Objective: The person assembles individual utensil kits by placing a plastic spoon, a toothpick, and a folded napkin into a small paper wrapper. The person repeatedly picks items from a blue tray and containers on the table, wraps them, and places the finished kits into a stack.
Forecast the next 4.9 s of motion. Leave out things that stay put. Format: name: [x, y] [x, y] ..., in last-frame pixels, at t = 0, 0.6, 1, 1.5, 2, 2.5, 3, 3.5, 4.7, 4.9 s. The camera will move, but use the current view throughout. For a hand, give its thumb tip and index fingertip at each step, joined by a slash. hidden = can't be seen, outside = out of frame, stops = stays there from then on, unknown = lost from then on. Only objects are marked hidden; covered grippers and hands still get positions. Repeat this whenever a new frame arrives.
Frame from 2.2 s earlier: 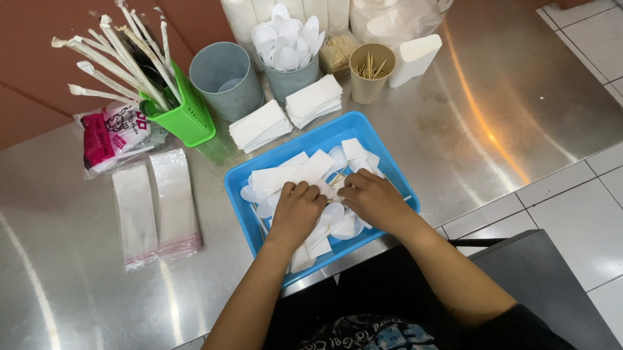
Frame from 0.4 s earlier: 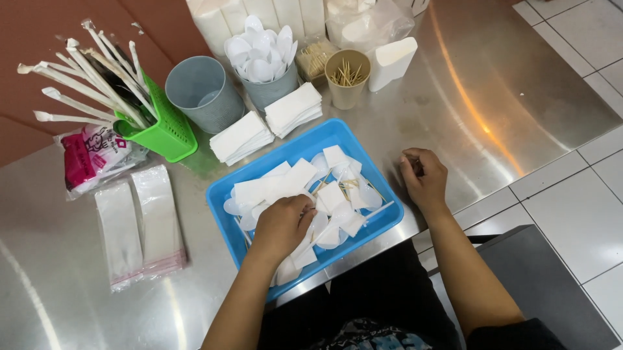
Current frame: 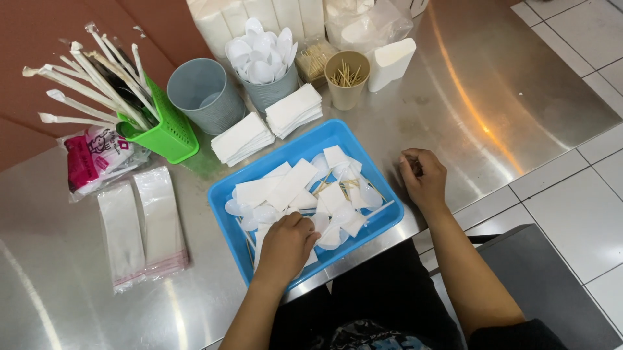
small bunch of wooden toothpicks: [346, 187] [346, 187] [346, 187] [346, 171] [347, 153] [347, 130] [359, 37] [343, 51] [352, 69] hidden
left hand: [315, 233]/[312, 230] [343, 99]/[334, 102] [341, 64]/[336, 52] [340, 185]/[348, 178] [337, 179]/[343, 180] [351, 135]/[356, 123] [361, 41]/[357, 28] [339, 55]/[340, 48] [345, 60]/[347, 40] [331, 58]/[334, 41]

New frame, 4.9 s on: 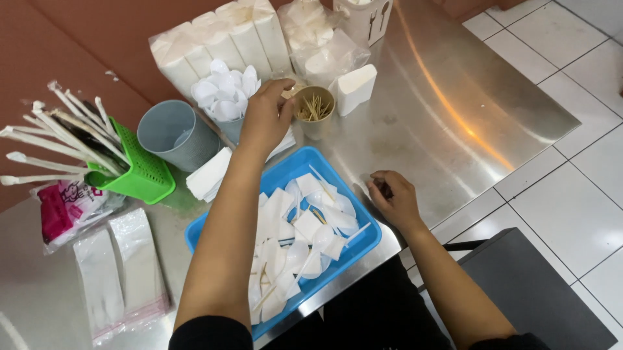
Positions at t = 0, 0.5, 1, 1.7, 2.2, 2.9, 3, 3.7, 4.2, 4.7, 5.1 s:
white plastic spoon: hidden hidden hidden [232, 88] [186, 72] [200, 33] [207, 33] [224, 74] hidden hidden hidden
white plastic spoon: hidden [216, 282] [216, 282] [205, 280] [120, 117] [214, 65] [219, 61] [206, 67] hidden hidden hidden
left hand: [289, 98]/[291, 83] [209, 275]/[208, 262] [248, 293]/[244, 288] [213, 319]/[223, 286] [95, 148]/[109, 119] [179, 79]/[196, 75] [186, 76]/[202, 75] [201, 61]/[202, 50] [154, 199]/[157, 182] [224, 290]/[223, 280] [235, 262]/[232, 248]
right hand: [369, 183]/[371, 177] [373, 179]/[373, 174] [288, 260]/[284, 249] [235, 63]/[215, 59] [223, 72]/[189, 57] [235, 19]/[201, 11] [233, 19]/[208, 11] [231, 65]/[226, 67] [229, 81]/[213, 71] [281, 244]/[272, 231] [316, 262]/[309, 251]

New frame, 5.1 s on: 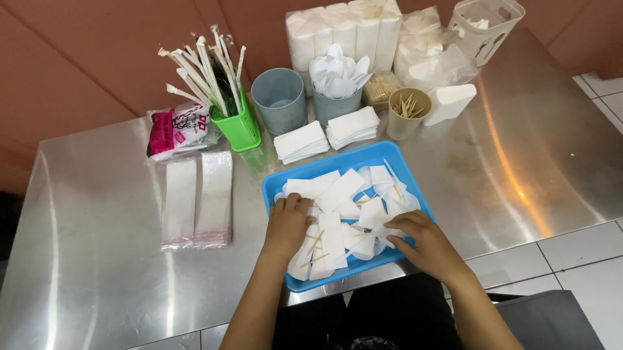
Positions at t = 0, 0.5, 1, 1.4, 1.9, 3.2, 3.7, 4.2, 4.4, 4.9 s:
white plastic spoon: [298, 217] [300, 220] [299, 209] [316, 142] [339, 45] hidden hidden hidden hidden hidden
white plastic spoon: [310, 215] [309, 219] [304, 208] [348, 125] [353, 23] hidden hidden hidden hidden hidden
folded white napkin: [339, 191] [339, 191] [339, 191] [339, 191] [339, 191] [339, 191] [335, 196] [323, 186] [285, 196] [274, 227]
folded white napkin: hidden hidden hidden hidden hidden hidden hidden hidden [323, 208] [305, 193]
left hand: [311, 217]/[310, 206] [295, 224]/[297, 217] [299, 212]/[303, 206] [308, 130]/[316, 123] [325, 42]/[333, 35] [302, 115]/[311, 101] [294, 222]/[298, 209] [303, 229]/[308, 217] [287, 217]/[316, 205] [269, 220]/[279, 210]
right hand: [391, 238]/[385, 226] [381, 227]/[376, 216] [309, 216]/[299, 184] [350, 131]/[351, 103] [354, 26]/[354, 2] [343, 107]/[340, 98] [346, 189]/[335, 176] [331, 178]/[328, 172] [304, 193]/[302, 177] [317, 187]/[316, 176]

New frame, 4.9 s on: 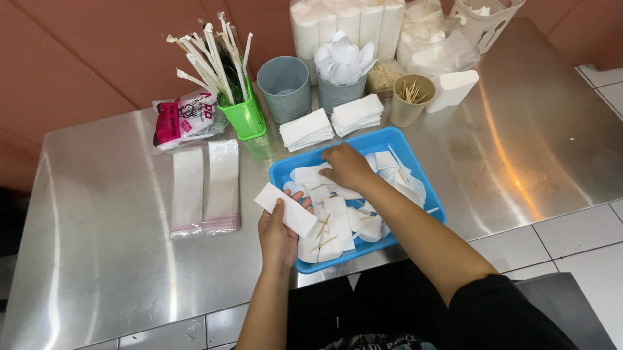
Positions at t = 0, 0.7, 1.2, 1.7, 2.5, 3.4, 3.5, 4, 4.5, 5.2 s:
folded white napkin: [285, 209] [288, 202] [283, 210] [287, 203] [320, 228] [318, 212] [322, 216] [276, 230] [272, 233] [303, 196]
folded white napkin: [313, 177] [298, 200] [284, 200] [294, 204] [333, 179] [317, 209] [321, 214] [276, 229] [272, 231] [303, 195]
folded white napkin: hidden [324, 173] [324, 173] [324, 173] [324, 173] [324, 173] [324, 173] [320, 174] [316, 177] [305, 191]
left hand: [281, 201]/[290, 192] [269, 196]/[285, 184] [269, 207]/[288, 188] [300, 214]/[299, 181] [275, 209]/[309, 184] [284, 203]/[295, 178] [307, 210]/[300, 187] [271, 216]/[271, 209] [268, 219]/[271, 212] [289, 191]/[303, 186]
right hand: [325, 171]/[324, 161] [297, 193]/[294, 187] [297, 203]/[299, 203] [305, 199]/[309, 200] [342, 176]/[346, 183] [324, 211]/[319, 203] [324, 209]/[319, 199] [339, 173]/[336, 168] [329, 174]/[316, 167] [305, 184]/[314, 188]

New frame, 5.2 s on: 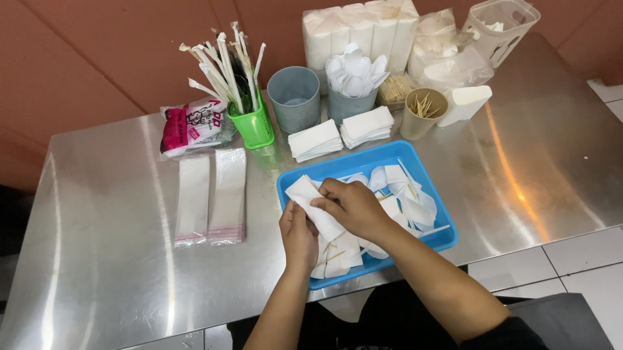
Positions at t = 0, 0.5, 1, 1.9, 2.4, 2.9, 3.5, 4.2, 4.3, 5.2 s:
folded white napkin: [311, 210] [308, 204] [312, 194] [362, 124] hidden hidden hidden hidden hidden hidden
folded white napkin: [311, 209] [308, 203] [312, 193] [363, 123] hidden hidden hidden hidden hidden hidden
folded white napkin: [314, 206] [309, 199] [313, 192] [362, 124] [366, 120] stops
white plastic spoon: [356, 181] [356, 181] [356, 181] [356, 181] [353, 178] [383, 131] [386, 43] [379, 60] [379, 60] hidden
white plastic spoon: [378, 179] [378, 179] [378, 179] [378, 179] [378, 179] [378, 179] [378, 179] [378, 179] [378, 179] [421, 62]
left hand: [297, 204]/[311, 200] [288, 206]/[310, 208] [305, 185]/[319, 178] [354, 119]/[344, 110] [333, 146]/[324, 136] [280, 218]/[279, 212] [275, 214]/[276, 209] stops
right hand: [315, 200]/[324, 204] [314, 205]/[313, 199] [320, 195]/[333, 180] [373, 106]/[372, 104] [360, 184]/[356, 170] [384, 142]/[380, 126] [389, 40]/[385, 41] [381, 101]/[376, 101] [381, 154]/[378, 153] [425, 69]/[421, 56]

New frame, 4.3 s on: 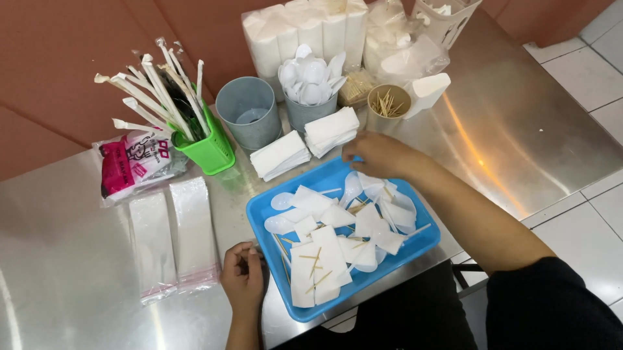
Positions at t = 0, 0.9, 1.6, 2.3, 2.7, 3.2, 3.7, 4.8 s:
white plastic spoon: [352, 186] [380, 68] [327, 54] hidden hidden hidden hidden hidden
folded white napkin: [311, 202] [311, 202] [311, 202] [311, 202] [305, 201] [284, 218] [272, 243] [291, 218]
folded white napkin: [337, 216] [337, 216] [337, 216] [337, 216] [337, 216] [335, 215] [334, 213] [295, 210]
left hand: [252, 252]/[251, 245] [251, 252]/[252, 247] [249, 251]/[251, 245] [248, 252]/[251, 246] [250, 253]/[252, 248] [288, 253]/[281, 215] [279, 240]/[288, 223] [302, 238]/[299, 212]
right hand: [353, 165]/[349, 164] [386, 77]/[380, 62] [331, 45]/[322, 43] [314, 90]/[313, 74] [309, 204]/[307, 191] [291, 241]/[291, 231] [340, 227]/[346, 212] [306, 231]/[311, 231]

